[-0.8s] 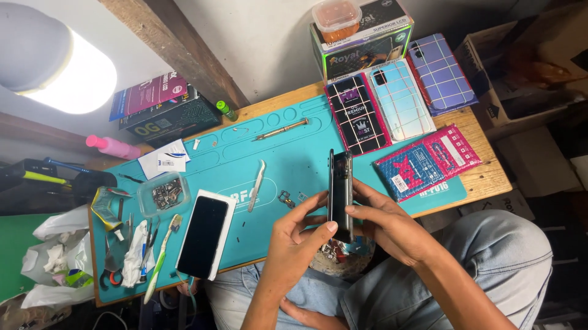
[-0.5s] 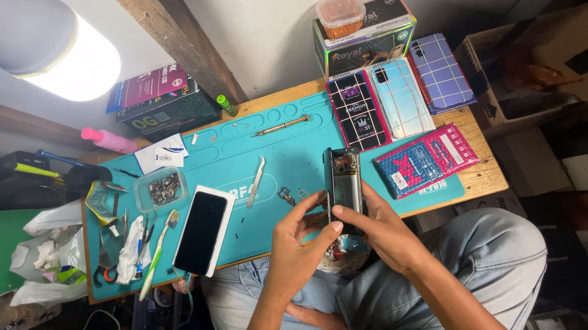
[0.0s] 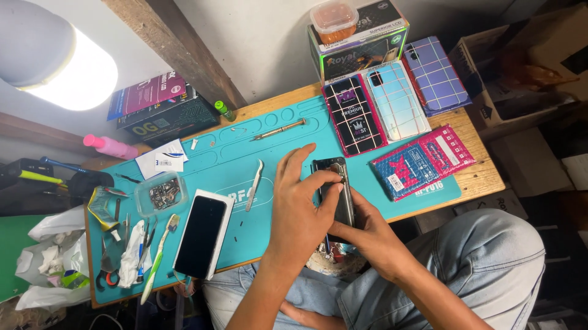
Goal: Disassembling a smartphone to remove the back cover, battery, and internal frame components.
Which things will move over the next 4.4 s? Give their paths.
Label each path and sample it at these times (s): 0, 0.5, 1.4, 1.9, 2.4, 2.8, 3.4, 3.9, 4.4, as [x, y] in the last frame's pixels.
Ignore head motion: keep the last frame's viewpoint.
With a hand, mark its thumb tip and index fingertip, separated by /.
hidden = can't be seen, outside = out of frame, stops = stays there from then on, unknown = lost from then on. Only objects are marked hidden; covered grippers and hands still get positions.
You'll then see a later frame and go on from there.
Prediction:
smartphone body with exposed battery: [336, 200] [338, 197] [347, 198] [339, 205] [331, 220] [333, 217] [330, 215] [332, 213] [344, 194]
dark phone panel with orange flex cable: [337, 202] [341, 198] [302, 202] [301, 225] [298, 227] [301, 224] [316, 221] stops
left hand: [337, 183]/[338, 180] [341, 178]/[344, 174] [304, 205]/[306, 214] [302, 224]/[308, 211] [313, 220]/[302, 214] [311, 226]/[309, 210] [312, 234]/[314, 206] stops
right hand: [321, 219]/[319, 184] [323, 219]/[323, 180] [336, 217]/[337, 180] [323, 232]/[333, 185] [309, 242]/[319, 198] [313, 239]/[320, 197] [315, 237]/[317, 199] [317, 233]/[322, 204] [335, 207]/[336, 178]

